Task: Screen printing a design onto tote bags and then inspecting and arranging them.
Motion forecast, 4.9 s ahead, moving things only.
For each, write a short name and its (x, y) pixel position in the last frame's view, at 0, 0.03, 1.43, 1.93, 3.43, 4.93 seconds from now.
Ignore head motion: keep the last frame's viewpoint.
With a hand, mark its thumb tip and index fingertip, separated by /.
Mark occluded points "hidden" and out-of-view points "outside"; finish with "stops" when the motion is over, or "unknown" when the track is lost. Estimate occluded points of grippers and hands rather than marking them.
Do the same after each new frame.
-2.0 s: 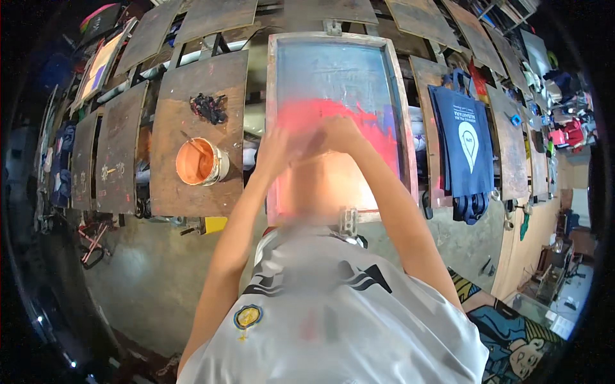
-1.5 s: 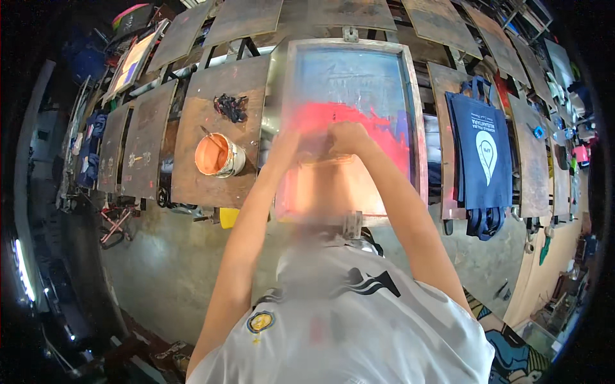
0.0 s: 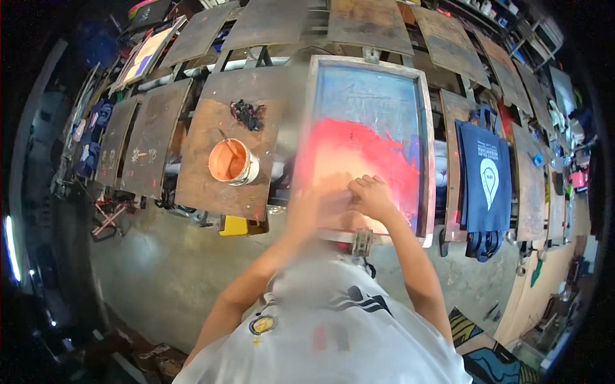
wooden squeegee: (333, 201) (333, 200) hidden hidden (310, 167) (308, 169)
left hand: (325, 213)/(319, 194) (325, 211)/(319, 192) (303, 208)/(305, 201) (298, 206)/(301, 200) (286, 197)/(290, 204) (276, 191)/(285, 199)
right hand: (354, 207)/(352, 191) (353, 206)/(352, 190) (304, 173)/(315, 161) (303, 179)/(314, 169) (420, 214)/(433, 201) (418, 212)/(431, 204)

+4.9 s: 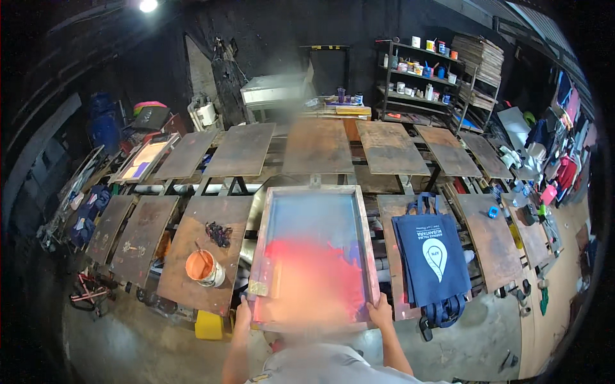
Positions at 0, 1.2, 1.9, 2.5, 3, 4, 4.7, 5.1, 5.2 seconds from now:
wooden screen printing frame: (312, 253) (309, 239) (170, 288) (122, 337) (91, 328) (69, 246) (91, 237) (103, 237) (105, 239)
wooden squeegee: (268, 279) (250, 268) (153, 342) (136, 382) (103, 366) (54, 270) (71, 240) (83, 240) (84, 241)
left hand: (243, 297)/(252, 305) (233, 295)/(238, 302) (153, 373)/(165, 374) outside outside (46, 287)/(53, 291) (59, 246)/(65, 255) (73, 246)/(77, 256) (74, 247)/(79, 257)
right hand: (368, 304)/(381, 295) (369, 301)/(380, 304) (249, 339)/(262, 331) (170, 339)/(178, 333) (121, 319)/(126, 316) (79, 273)/(87, 276) (81, 273)/(88, 282) (91, 271)/(98, 279) (94, 273)/(101, 282)

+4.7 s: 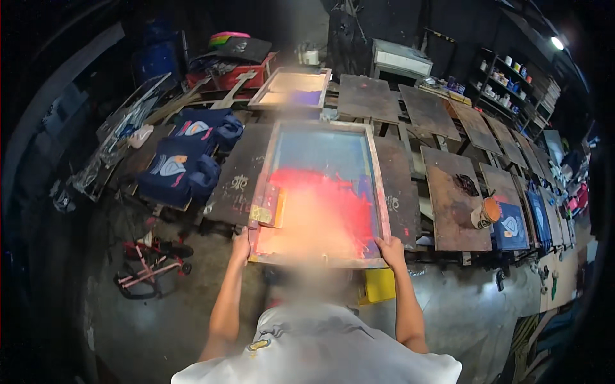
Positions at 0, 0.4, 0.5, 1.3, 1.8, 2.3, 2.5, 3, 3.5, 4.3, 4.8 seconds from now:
wooden squeegee: (270, 206) (277, 198) (277, 198) (281, 212) (279, 210) stops
left hand: (243, 226)/(251, 234) (253, 214)/(258, 225) (255, 214)/(259, 224) (272, 242)/(265, 230) (272, 245)/(262, 231) (330, 277)/(328, 265) (384, 301)/(387, 292) (430, 309)/(433, 305) (482, 266)/(482, 261) (486, 243)/(477, 235) (487, 243)/(478, 236)
right hand: (376, 239)/(382, 243) (367, 230)/(374, 234) (365, 231)/(373, 236) (367, 243)/(377, 245) (362, 251)/(371, 247) (392, 310)/(394, 307) (414, 335)/(416, 332) (442, 337)/(443, 335) (496, 287)/(496, 286) (512, 236)/(516, 231) (512, 237)/(515, 231)

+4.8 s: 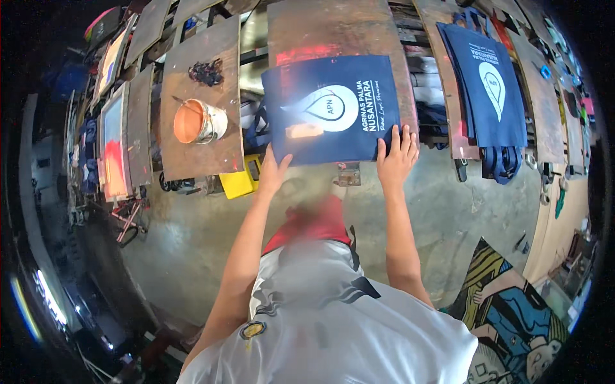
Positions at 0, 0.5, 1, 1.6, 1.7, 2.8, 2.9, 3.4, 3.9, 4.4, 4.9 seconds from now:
navy printed tote bag: (332, 108) (330, 109) (332, 109) (330, 109) (327, 108) (299, 119) (286, 122) (141, 247) (162, 322) (137, 317) (123, 302)
left hand: (290, 155)/(271, 141) (289, 154)/(270, 142) (288, 153)/(267, 140) (287, 152)/(262, 142) (284, 150)/(266, 146) (191, 89)/(191, 88) (177, 93)/(177, 90) (133, 245)/(116, 234) (148, 316)/(136, 310) (139, 314)/(131, 309) (132, 309)/(131, 306)
right hand: (382, 141)/(397, 127) (381, 140)/(396, 126) (381, 139)/(397, 126) (380, 137)/(393, 126) (379, 136)/(392, 124) (445, 88)/(434, 78) (433, 83)/(422, 70) (220, 251)/(209, 246) (152, 302)/(150, 300) (130, 299)/(123, 299) (117, 287)/(118, 284)

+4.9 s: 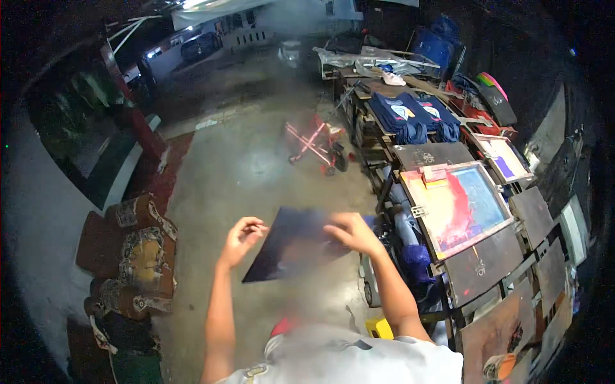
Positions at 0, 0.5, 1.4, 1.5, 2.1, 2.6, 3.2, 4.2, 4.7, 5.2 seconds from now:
navy printed tote bag: (300, 245) (328, 169) (358, 146) (359, 144) (389, 132) (411, 90) (403, 117) stops
left hand: (258, 234)/(260, 224) (285, 206)/(296, 210) (322, 141)/(327, 140) (324, 139)/(329, 137) (368, 114)/(374, 114) (397, 76)/(398, 76) (387, 104)/(389, 103) (397, 111)/(403, 106) (410, 114)/(416, 109) (413, 113)/(416, 110)
right hand: (328, 228)/(330, 226) (374, 143)/(371, 138) (399, 138)/(397, 134) (400, 136)/(399, 132) (427, 141)/(427, 141) (440, 106)/(444, 105) (415, 140)/(416, 140) (422, 136)/(435, 143) (420, 122)/(426, 123) (422, 122)/(428, 126)

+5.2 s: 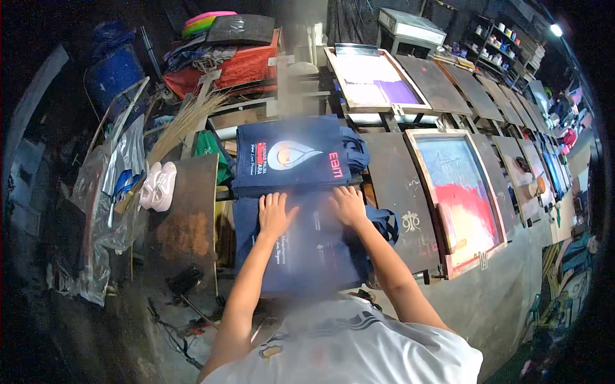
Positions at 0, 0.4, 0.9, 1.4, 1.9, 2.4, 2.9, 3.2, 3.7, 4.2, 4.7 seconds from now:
navy printed tote bag: (300, 238) (300, 237) (301, 239) (297, 235) (298, 234) (300, 236) (301, 232) (291, 225) (291, 225) (291, 225) hidden
left hand: (298, 209)/(285, 195) (298, 206)/(285, 192) (307, 223)/(296, 201) (321, 239)/(308, 216) (318, 239)/(302, 214) unknown
right hand: (329, 199)/(335, 190) (331, 198)/(337, 189) (349, 214)/(360, 194) (360, 224)/(360, 214) (374, 208)/(380, 197) (341, 237)/(348, 213) (403, 245)/(423, 226) (452, 276)/(465, 266) (501, 334)/(507, 328) (507, 343)/(507, 341) (535, 314)/(535, 313)

